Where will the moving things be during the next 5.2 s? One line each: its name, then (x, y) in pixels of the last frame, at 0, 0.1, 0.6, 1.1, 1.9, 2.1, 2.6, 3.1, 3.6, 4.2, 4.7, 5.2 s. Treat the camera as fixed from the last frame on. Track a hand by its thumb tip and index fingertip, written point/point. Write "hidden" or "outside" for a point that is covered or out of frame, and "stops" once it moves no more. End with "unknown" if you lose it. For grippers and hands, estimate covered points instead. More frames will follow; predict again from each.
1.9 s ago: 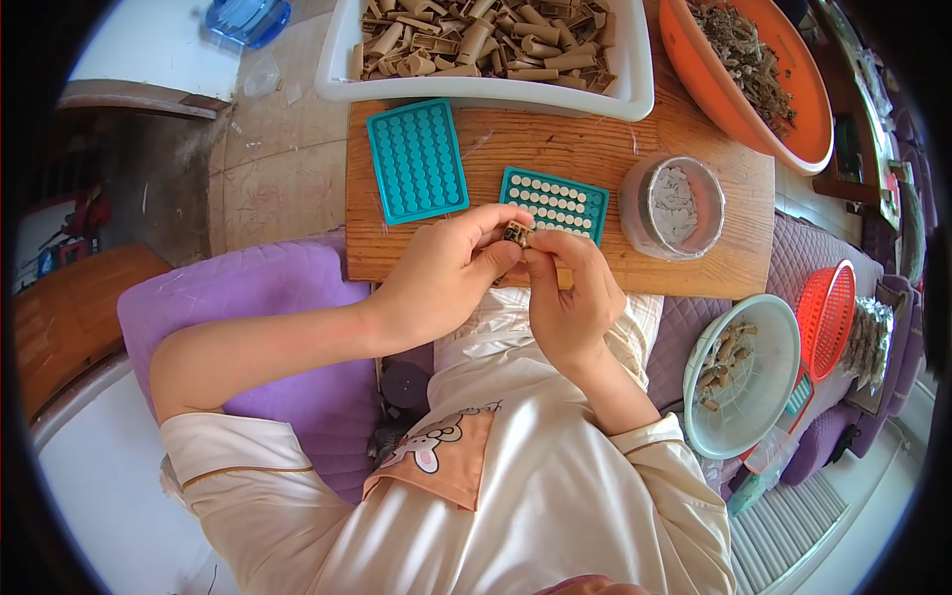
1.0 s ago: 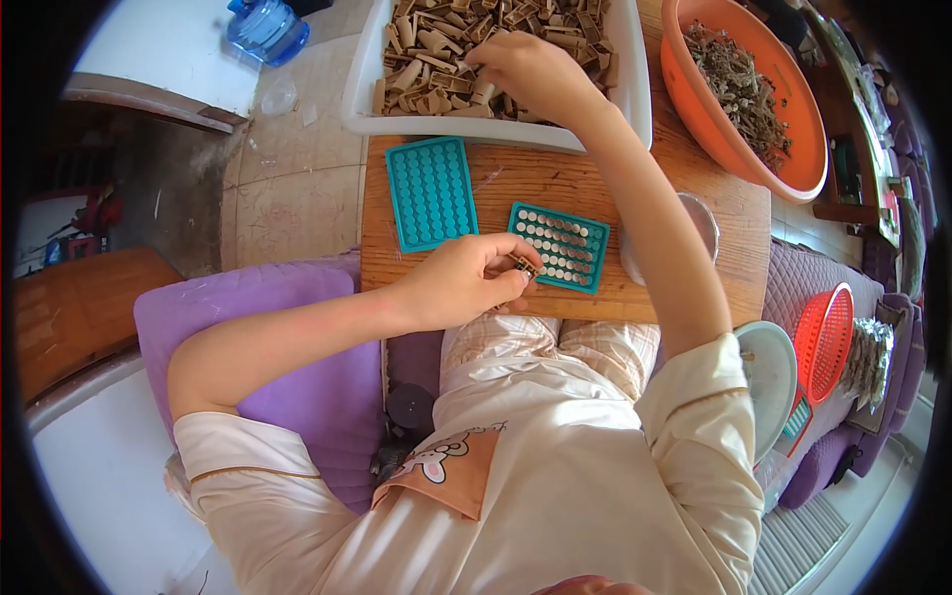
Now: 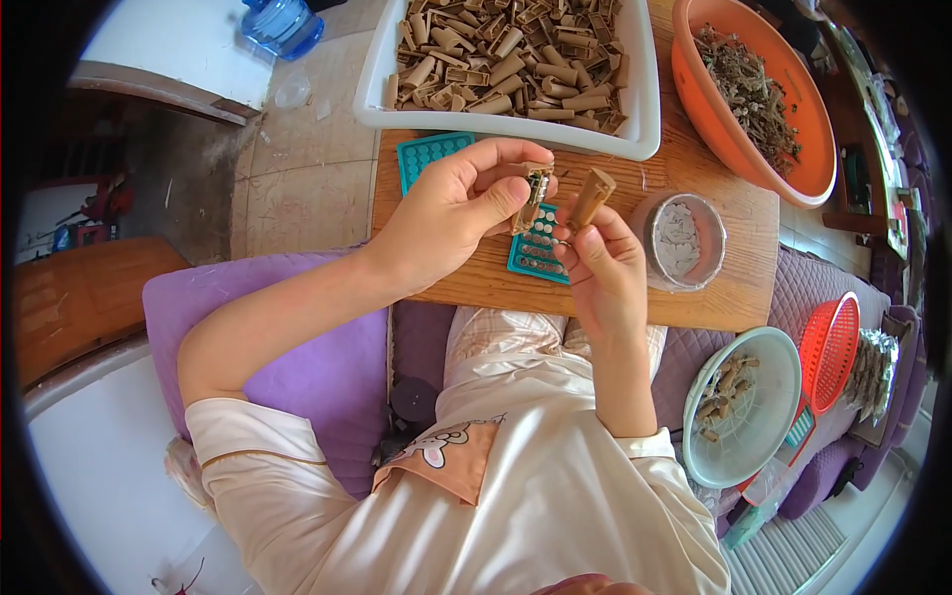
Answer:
brown half shell with circuit board and light string: (531, 196) (532, 195) (527, 190) (535, 200) (532, 232) (545, 274) (535, 261) (528, 266) (525, 272) (528, 272) (526, 277) (518, 273)
brown plastic half shell: (591, 199) (577, 203) (543, 199) (534, 213) (529, 238) (547, 278) (532, 268) (525, 273) (522, 277) (531, 275) (529, 280) (521, 276)
small white plastic tab: hidden hidden hidden hidden hidden hidden hidden (701, 234) (713, 238) (624, 253) (550, 264) (539, 266)
left hand: (526, 181)/(546, 160) (530, 185)/(546, 162) (537, 211)/(542, 175) (544, 224)/(546, 190) (539, 237)/(548, 229) (543, 280)/(560, 271) (540, 264)/(551, 258) (538, 262)/(547, 260) (536, 257)/(546, 262) (529, 243)/(548, 256) (535, 241)/(553, 267) (524, 244)/(545, 263)
right hand: (584, 230)/(573, 201) (571, 234)/(563, 204) (528, 234)/(536, 203) (504, 229)/(515, 223) (674, 232)/(677, 223) (665, 236)/(668, 230) (660, 228)/(664, 220) (705, 237)/(702, 229) (718, 233)/(710, 233) (639, 256)/(635, 247) (566, 271)/(571, 261) (548, 263)/(554, 255)

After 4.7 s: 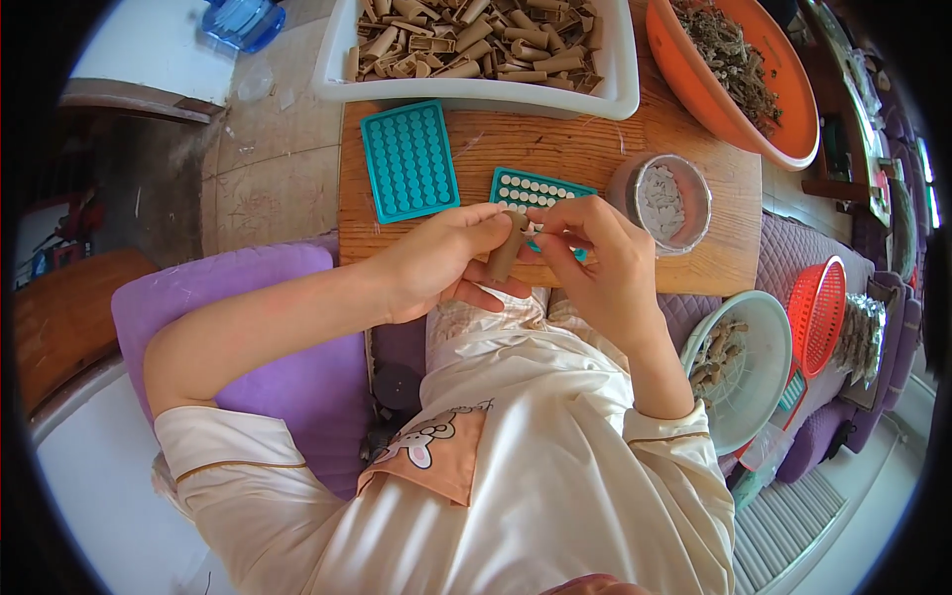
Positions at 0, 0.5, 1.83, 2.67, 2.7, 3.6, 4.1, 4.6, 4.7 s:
brown half shell with circuit board and light string: (506, 245) (497, 242) (520, 174) (519, 288) (519, 287) hidden hidden hidden hidden
brown plastic half shell: (509, 248) (500, 245) (522, 185) (519, 298) (519, 297) hidden hidden hidden hidden
small white plastic tab: (531, 229) (519, 232) (544, 174) hidden hidden hidden hidden hidden hidden
left hand: (513, 205)/(534, 233) (502, 209)/(525, 230) (523, 185)/(534, 173) (540, 342)/(552, 251) (537, 336)/(550, 252) (523, 258)/(522, 257) (482, 174)/(492, 184) (436, 91)/(448, 93) (426, 96)/(436, 99)
right hand: (549, 236)/(554, 224) (529, 229)/(535, 219) (585, 181)/(583, 175) (489, 301)/(485, 277) (488, 299)/(486, 278) (764, 298)/(767, 284) (448, 46)/(452, 35) (501, 105)/(505, 86) (597, 12)/(601, 6)

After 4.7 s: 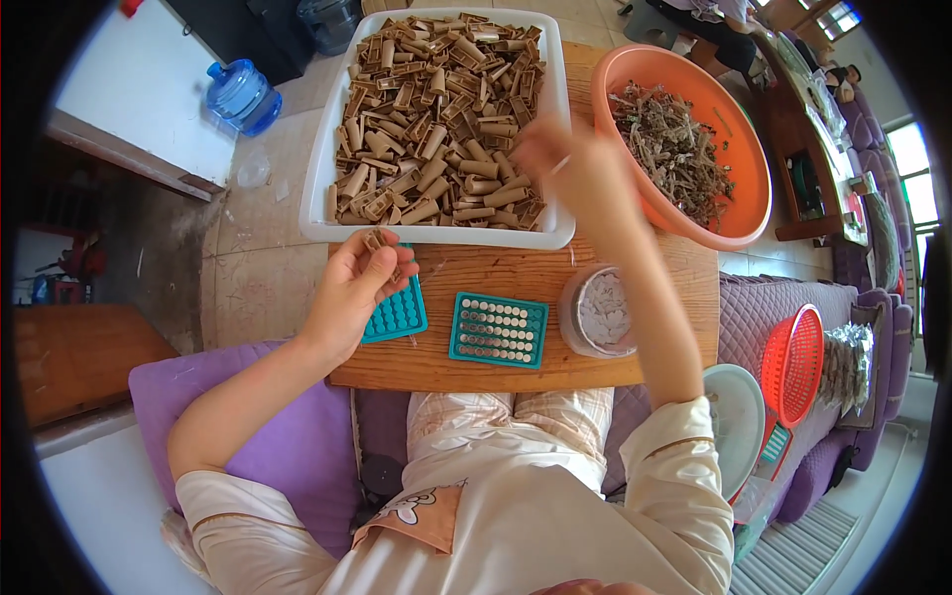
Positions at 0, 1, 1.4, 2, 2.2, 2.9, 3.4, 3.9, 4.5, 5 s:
brown plastic half shell: (375, 241) (440, 317) (449, 315) (446, 331) (440, 336) (423, 332) (408, 329) (409, 334) hidden hidden
bundled light string with circuit board: hidden hidden (747, 169) (763, 162) (773, 161) (496, 375) (456, 319) (463, 330) (457, 353) (471, 340)
bundled light string with circuit board: hidden hidden hidden hidden hidden (573, 267) (479, 252) (483, 276) (463, 319) (445, 354)
left hand: (396, 248)/(405, 245) (454, 322)/(455, 327) (457, 323)/(458, 328) (458, 332)/(462, 334) (453, 346)/(459, 340) (482, 395)/(498, 360) (441, 325)/(455, 315) (447, 335)/(459, 294) (441, 325)/(445, 302) (436, 318)/(431, 337)
right hand: (542, 151)/(548, 141) (717, 154)/(716, 145) (745, 177)/(747, 155) (754, 169)/(760, 155) (789, 159)/(794, 142) (588, 287)/(582, 250) (488, 342)/(495, 288) (476, 349)/(484, 342) (464, 351)/(469, 345) (469, 348)/(474, 349)

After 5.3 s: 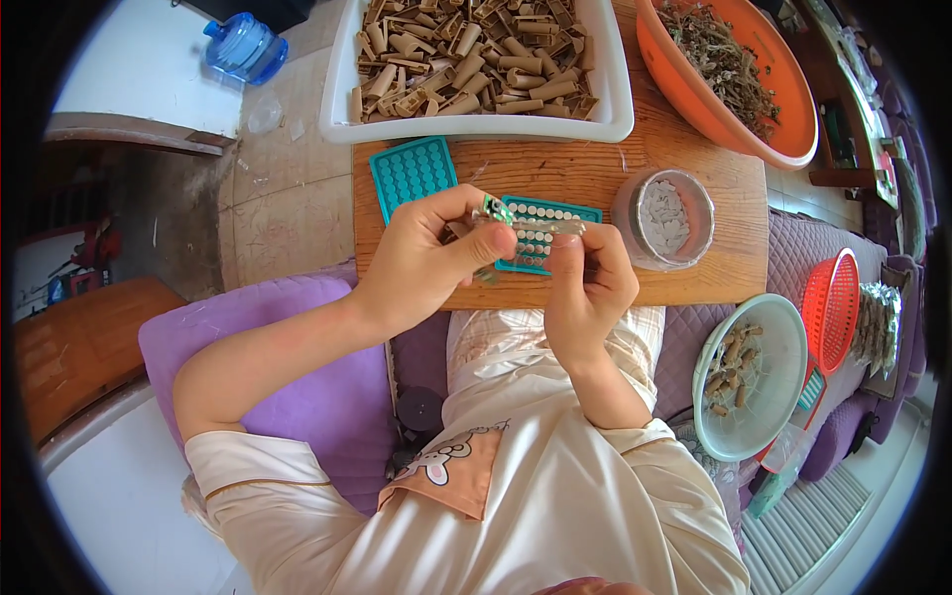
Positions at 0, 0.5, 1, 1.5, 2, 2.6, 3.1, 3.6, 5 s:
brown plastic half shell: hidden (451, 236) (446, 227) (441, 218) (436, 183) (490, 229) (484, 231) (485, 232) (522, 236)
bundled light string with circuit board: (543, 226) (537, 242) (532, 224) (531, 214) (545, 239) (557, 262) (531, 236) (561, 232) (551, 318)
bundled light string with circuit board: (488, 272) (438, 335) (458, 285) (451, 284) (514, 181) (507, 164) stops
left hand: (512, 228)/(503, 238) (514, 250)/(489, 239) (500, 220)/(484, 227) (506, 216)/(487, 213) (491, 178)/(473, 183) (541, 240)/(543, 202) (534, 247)/(529, 236) (505, 224)/(523, 202) (531, 276)/(544, 213)
right hand: (559, 233)/(557, 241) (508, 275)/(513, 287) (511, 271)/(516, 277) (527, 242)/(538, 239) (496, 330)/(505, 322) (583, 254)/(580, 253) (537, 255)/(542, 226) (563, 247)/(580, 221) (554, 265)/(561, 263)

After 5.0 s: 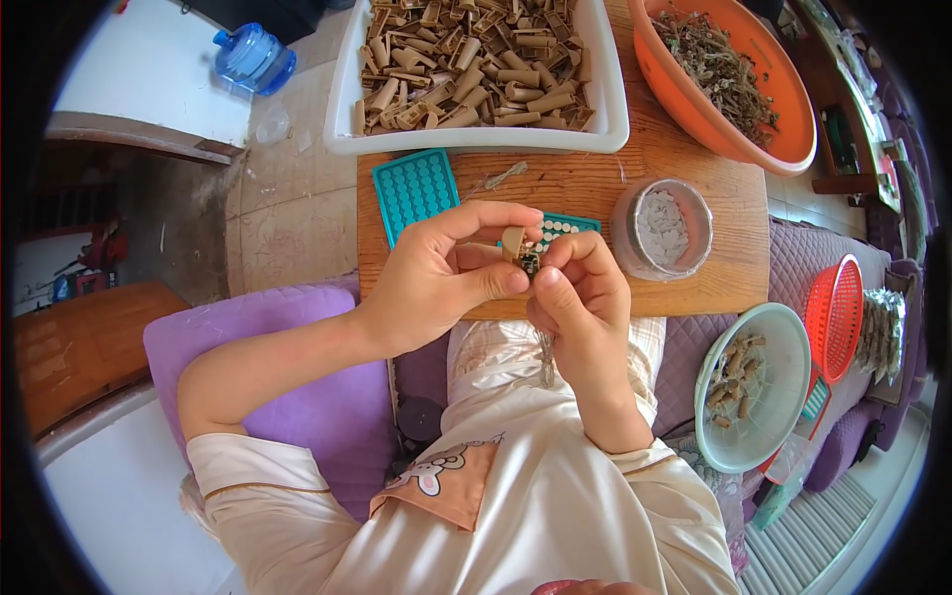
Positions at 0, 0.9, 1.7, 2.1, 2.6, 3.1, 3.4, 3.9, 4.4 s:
brown plastic half shell: (513, 244) (485, 219) (473, 211) (476, 208) (496, 228) (518, 244) (504, 269) (514, 283) (502, 299)
bundled light string with circuit board: (541, 324) (512, 332) (500, 330) (504, 323) (500, 283) (515, 245) (508, 257) (516, 273) (506, 287)
silver button cell battery: hidden hidden hidden hidden hidden hidden hidden (583, 253) (535, 279)
left hand: (522, 283)/(535, 221) (484, 211)/(505, 190) (460, 192)/(482, 175) (458, 187)/(485, 170) (495, 231)/(512, 206) (513, 256)/(527, 222) (511, 260)/(525, 237) (520, 281)/(534, 257) (509, 292)/(525, 284)
right hand: (544, 272)/(551, 270) (500, 268)/(514, 248) (497, 254)/(519, 219) (499, 247)/(515, 212) (494, 256)/(507, 214) (504, 261)/(508, 231) (588, 257)/(592, 233) (584, 265)/(593, 254) (553, 291)/(560, 274)

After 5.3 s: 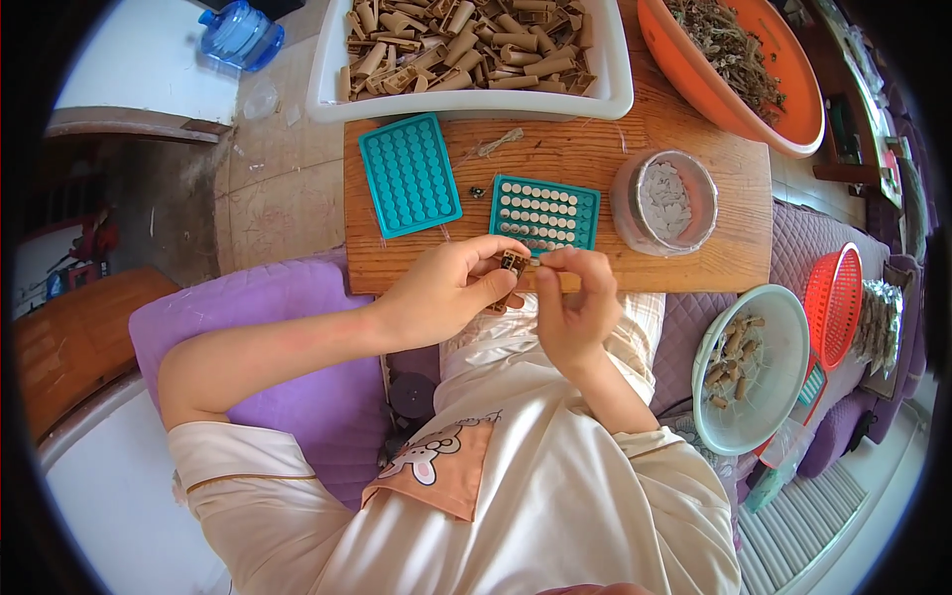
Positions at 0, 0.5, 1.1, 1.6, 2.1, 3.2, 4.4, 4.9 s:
brown plastic half shell: (507, 277) (504, 253) (513, 279) (516, 288) (520, 299) (508, 244) (488, 194) (486, 182)
bundled light string with circuit board: (512, 265) (505, 249) (518, 270) (519, 284) (520, 299) (509, 242) (493, 187) hidden
silver button cell battery: hidden hidden (575, 252) (532, 289) hidden hidden hidden hidden
brown plastic half shell: hidden hidden hidden hidden hidden hidden (597, 140) (511, 191)
left hand: (511, 277)/(529, 258) (501, 260)/(520, 253) (515, 282)/(531, 265) (513, 299)/(535, 276) (505, 306)/(524, 282) (505, 257)/(525, 238) (480, 196)/(491, 153) (493, 205)/(498, 159)
right hand: (547, 262)/(562, 250) (593, 248)/(601, 229) (578, 259)/(589, 248) (531, 295)/(548, 294) (514, 314)/(532, 282) (449, 44)/(448, 38) (592, 167)/(599, 151) (491, 228)/(500, 195)

